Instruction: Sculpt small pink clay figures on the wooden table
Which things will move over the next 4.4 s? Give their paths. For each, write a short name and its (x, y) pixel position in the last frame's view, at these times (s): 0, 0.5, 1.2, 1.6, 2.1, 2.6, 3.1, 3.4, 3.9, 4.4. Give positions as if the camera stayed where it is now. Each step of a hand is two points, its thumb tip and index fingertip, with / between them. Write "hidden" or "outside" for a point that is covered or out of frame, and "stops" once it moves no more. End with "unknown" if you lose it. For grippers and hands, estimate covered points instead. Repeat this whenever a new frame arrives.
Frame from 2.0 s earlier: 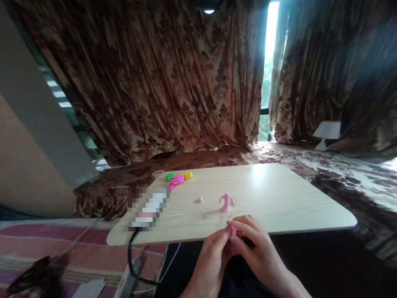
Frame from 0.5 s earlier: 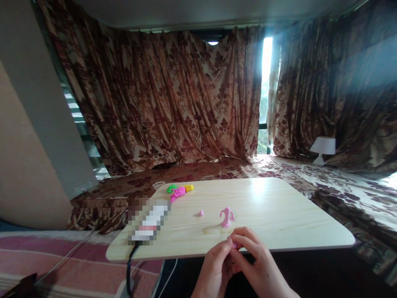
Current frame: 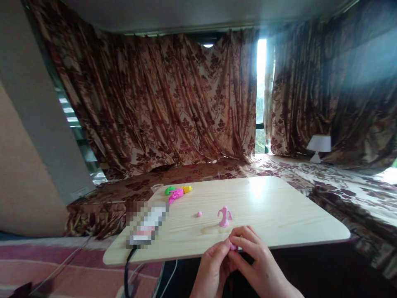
left hand: (229, 241)/(236, 247) (226, 239)/(235, 243) (230, 242)/(236, 254) (227, 243)/(233, 255) (223, 241)/(230, 253) (232, 248)/(236, 253) (227, 244)/(235, 251) (227, 245)/(237, 250) (226, 244)/(232, 251) (228, 245)/(236, 256)
right hand: (234, 252)/(228, 252) (233, 252)/(227, 252) (235, 248)/(230, 249) (234, 249)/(227, 248) (231, 253)/(226, 250) (236, 244)/(229, 244) (231, 255)/(225, 242) (232, 251)/(227, 251) (233, 250)/(228, 245) (234, 252)/(229, 257)

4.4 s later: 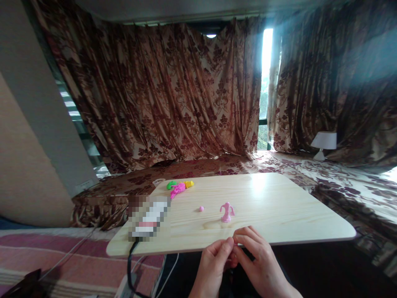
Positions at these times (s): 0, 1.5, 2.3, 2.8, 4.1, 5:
left hand: (231, 240)/(239, 251) (228, 238)/(234, 254) (236, 241)/(243, 250) (229, 238)/(238, 247) (237, 244)/(238, 245) (231, 241)/(235, 237)
right hand: (237, 247)/(232, 252) (237, 246)/(230, 242) (240, 237)/(236, 239) (236, 243)/(231, 245) (238, 240)/(237, 249) (236, 244)/(229, 243)

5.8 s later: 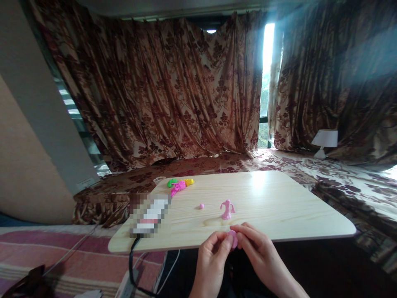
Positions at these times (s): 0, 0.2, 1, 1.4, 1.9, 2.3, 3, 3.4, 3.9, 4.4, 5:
right hand: (238, 236)/(230, 235) (237, 237)/(233, 244) (237, 237)/(237, 249) (237, 238)/(231, 242) (239, 237)/(232, 242) (239, 236)/(233, 237) (238, 237)/(235, 244) (239, 235)/(235, 241) (239, 236)/(233, 240) (240, 232)/(237, 241) (238, 236)/(232, 238)

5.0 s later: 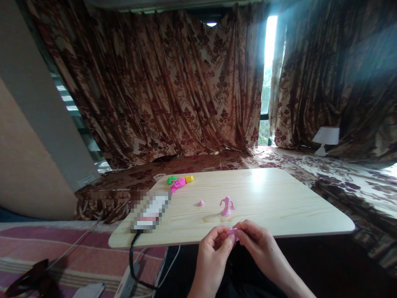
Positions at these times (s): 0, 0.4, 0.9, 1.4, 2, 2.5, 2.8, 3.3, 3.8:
right hand: (237, 233)/(232, 234) (239, 234)/(231, 231) (238, 233)/(234, 233) (238, 235)/(230, 229) (236, 236)/(230, 235) (235, 239)/(228, 230) (235, 236)/(229, 237) (235, 237)/(227, 233) (234, 238)/(223, 232)

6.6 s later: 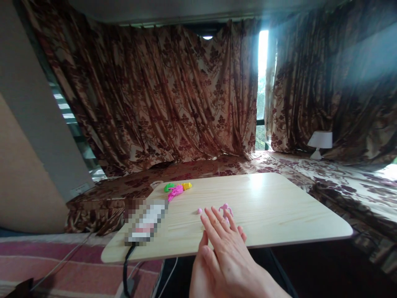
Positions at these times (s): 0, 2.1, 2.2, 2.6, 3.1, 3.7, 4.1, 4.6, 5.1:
small pink clay piece: hidden hidden hidden hidden hidden (225, 250) (231, 244) stops
right hand: (207, 252)/(202, 219) (188, 281)/(181, 242) (202, 249)/(196, 220) (195, 269)/(184, 238) (198, 258)/(192, 230) (232, 253)/(222, 242) (235, 247)/(228, 238) (234, 249)/(228, 243) (235, 249)/(230, 247)

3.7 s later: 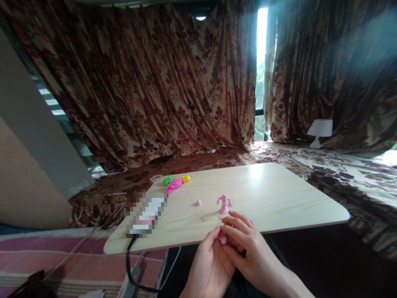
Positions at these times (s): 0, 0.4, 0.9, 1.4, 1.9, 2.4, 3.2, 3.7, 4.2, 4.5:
small pink clay piece: (223, 240) (229, 234) (229, 234) (232, 235) stops
left hand: (223, 229)/(228, 220) (224, 231)/(229, 226) (225, 230)/(230, 228) (225, 231)/(234, 230) (226, 231)/(234, 231) (227, 232)/(236, 235) (226, 232)/(234, 234) (227, 233)/(235, 238) (224, 232)/(233, 235) (226, 233)/(234, 235)
right hand: (231, 242)/(220, 232) (233, 236)/(226, 228) (232, 238)/(226, 233) (233, 239)/(228, 237) (233, 239)/(226, 233) (233, 240)/(227, 239) (233, 242)/(227, 236) (234, 241)/(227, 240) (234, 242)/(227, 236) (233, 243)/(227, 237)

